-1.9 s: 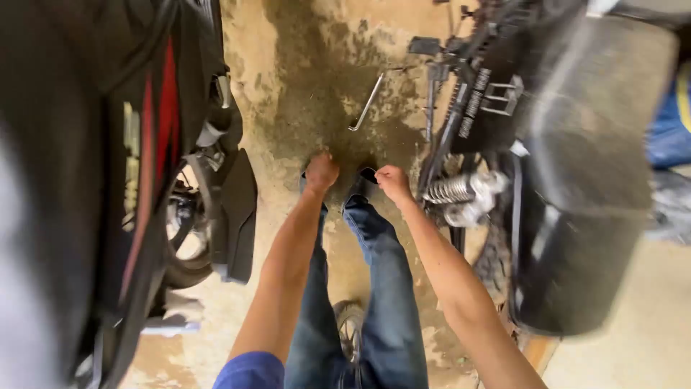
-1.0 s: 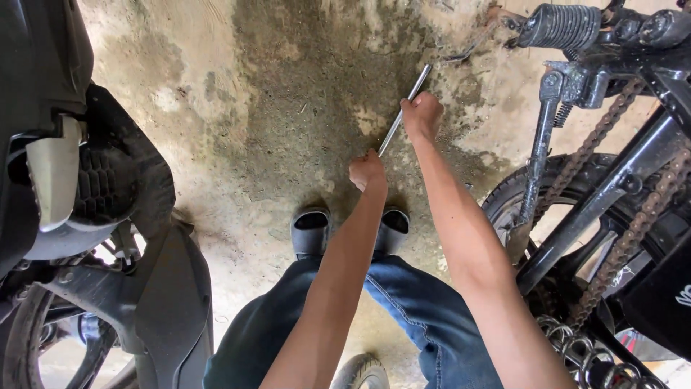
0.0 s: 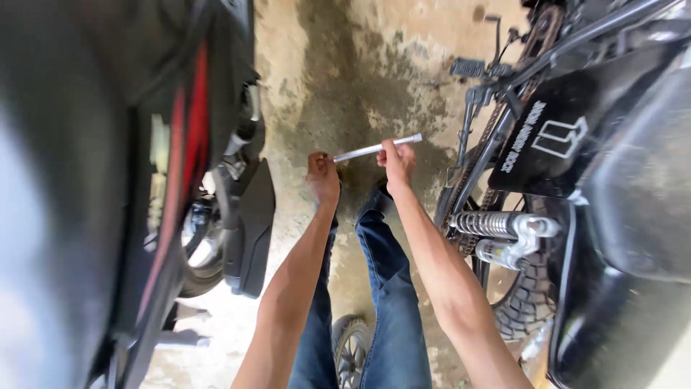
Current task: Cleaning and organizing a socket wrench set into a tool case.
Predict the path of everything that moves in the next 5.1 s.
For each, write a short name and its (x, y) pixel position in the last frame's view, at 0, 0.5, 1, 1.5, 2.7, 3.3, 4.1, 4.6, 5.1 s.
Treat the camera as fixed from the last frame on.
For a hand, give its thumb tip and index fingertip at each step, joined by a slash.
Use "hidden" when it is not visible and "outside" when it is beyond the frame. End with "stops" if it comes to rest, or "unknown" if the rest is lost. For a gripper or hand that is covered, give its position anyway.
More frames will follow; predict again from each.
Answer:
chrome L-shaped socket wrench handle: (373, 149) (354, 300) outside outside outside outside outside outside outside
left hand: (327, 158)/(326, 157) (255, 275)/(249, 260) outside outside outside outside outside outside outside
right hand: (383, 142)/(382, 150) (385, 253)/(388, 239) outside outside outside outside outside outside outside

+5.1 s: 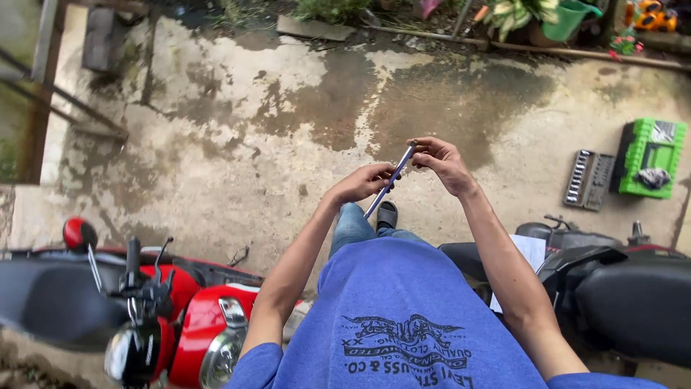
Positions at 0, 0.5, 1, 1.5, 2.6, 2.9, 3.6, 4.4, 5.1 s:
chrome L-shaped socket wrench handle: (390, 182) (432, 109) (454, 70) (574, 58) outside outside outside (658, 127) (648, 127)
crumpled blue and white patterned rag: (653, 178) (653, 178) (653, 178) (653, 178) (653, 178) (653, 178) (653, 178) (648, 166) (668, 127)
left hand: (389, 181)/(401, 173) (414, 123)/(419, 111) (438, 72)/(446, 67) (554, 54)/(564, 51) outside outside outside (656, 128)/(658, 127) (649, 130)/(649, 131)
right hand: (414, 157)/(409, 141) (457, 96)/(459, 90) (488, 66)/(487, 65) (611, 69)/(606, 65) outside outside outside (656, 165)/(658, 164) (677, 124)/(673, 127)

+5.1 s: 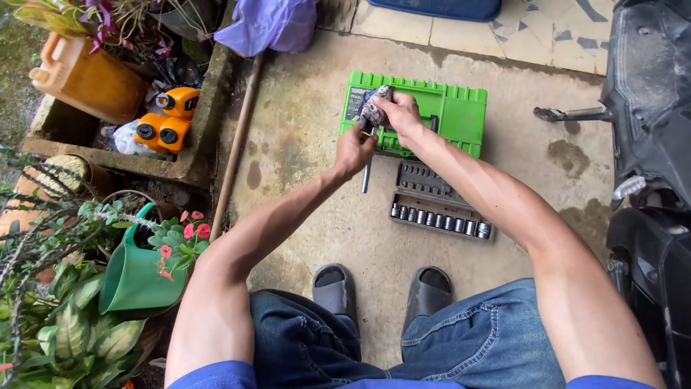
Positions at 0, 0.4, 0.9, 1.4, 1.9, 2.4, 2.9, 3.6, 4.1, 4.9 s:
chrome L-shaped socket wrench handle: (371, 138) (367, 123) (381, 72) (372, 63) (365, 73) (360, 76) (362, 78) (373, 71) (377, 75) (368, 88)
crumpled blue and white patterned rag: (375, 109) (363, 107) (376, 54) (368, 57) (379, 97) (366, 81) (369, 108) (371, 93) (374, 94) (375, 113)
left hand: (380, 139)/(378, 135) (372, 130)/(370, 127) (350, 71)/(352, 82) (370, 53)/(368, 41) (362, 54)/(359, 49) (360, 57)/(352, 52) (368, 58)/(360, 51) (365, 105)/(364, 77) (363, 83)/(368, 65) (367, 87)/(369, 75)
right hand: (372, 96)/(373, 99) (360, 102)/(362, 98) (373, 59)/(377, 44) (370, 65)/(367, 54) (375, 105)/(377, 90) (352, 91)/(353, 76) (360, 111)/(365, 105) (364, 91)/(367, 84) (373, 95)/(374, 86) (366, 120)/(370, 114)

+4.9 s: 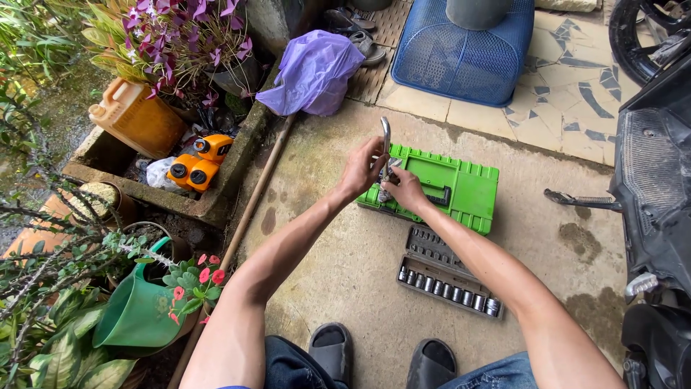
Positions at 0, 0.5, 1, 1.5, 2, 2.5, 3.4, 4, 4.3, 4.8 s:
crumpled blue and white patterned rag: (390, 179) (407, 115) (399, 127) (407, 129) (406, 130) (394, 141) (380, 152) (382, 169) (390, 132) (380, 171)
left hand: (384, 157)/(388, 147) (388, 151)/(388, 139) (398, 160)/(395, 154) (400, 161)/(396, 158) (403, 162)/(397, 149) (377, 160)/(383, 154) (387, 138)/(384, 126) (400, 142)/(396, 122) (383, 137)/(389, 128) (378, 138)/(390, 131)
right hand: (381, 185)/(385, 179) (408, 116)/(409, 111) (394, 133)/(403, 124) (401, 121)/(409, 130) (410, 115)/(410, 125) (388, 143)/(394, 143) (375, 151)/(376, 146) (378, 168)/(386, 168) (385, 136)/(388, 132) (378, 173)/(384, 169)

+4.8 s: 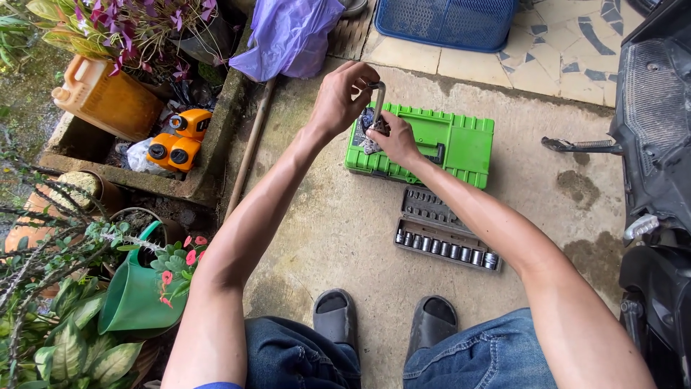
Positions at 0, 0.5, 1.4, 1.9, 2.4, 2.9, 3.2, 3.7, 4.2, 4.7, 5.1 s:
chrome L-shaped socket wrench handle: (377, 113) (370, 116) (370, 116) (373, 119) (366, 125) (377, 114) (377, 121) (354, 125) (347, 144) (353, 156) (366, 155)
crumpled blue and white patterned rag: (370, 130) (373, 89) (373, 92) (369, 142) (371, 153) (369, 150) (371, 153) (367, 164) (380, 116) (376, 129) (384, 126)
left hand: (364, 91)/(376, 82) (359, 91)/(369, 80) (365, 89)/(370, 81) (373, 103)/(377, 79) (369, 103)/(369, 81) (357, 163)/(356, 140) (361, 152)/(364, 140) (360, 135)/(359, 120) (349, 152)/(349, 145) (355, 162)/(355, 159) (361, 168)/(361, 165)
right hand: (368, 131)/(374, 127) (361, 91)/(368, 82) (365, 94)/(371, 72) (363, 140)/(370, 137) (364, 154)/(374, 153) (364, 153)/(368, 146) (363, 157)/(366, 149) (358, 163)/(359, 156) (376, 113)/(386, 108) (393, 126)/(377, 119) (383, 128)/(385, 121)

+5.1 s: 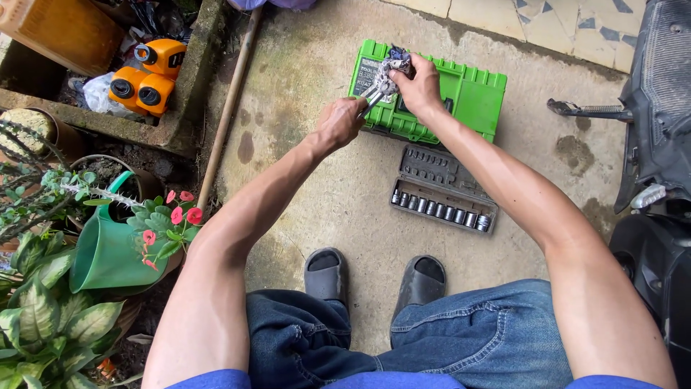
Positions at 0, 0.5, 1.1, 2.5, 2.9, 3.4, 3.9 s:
chrome L-shaped socket wrench handle: (368, 105) (372, 97) (372, 126) (364, 103) (369, 118) (379, 120) (383, 118)
crumpled blue and white patterned rag: (392, 71) (410, 60) (379, 76) (401, 83) (381, 75) (426, 57) (393, 61)
left hand: (361, 120)/(361, 116) (364, 101)/(366, 104) (377, 120)/(383, 118) (358, 100)/(361, 103) (373, 99)/(379, 101) (380, 116)/(384, 114) (388, 107)/(391, 107)
right hand: (391, 73)/(394, 65) (418, 57)/(417, 64) (388, 72)/(383, 70) (412, 76)/(399, 76) (385, 76)/(378, 67) (429, 52)/(430, 65) (401, 65)/(395, 58)

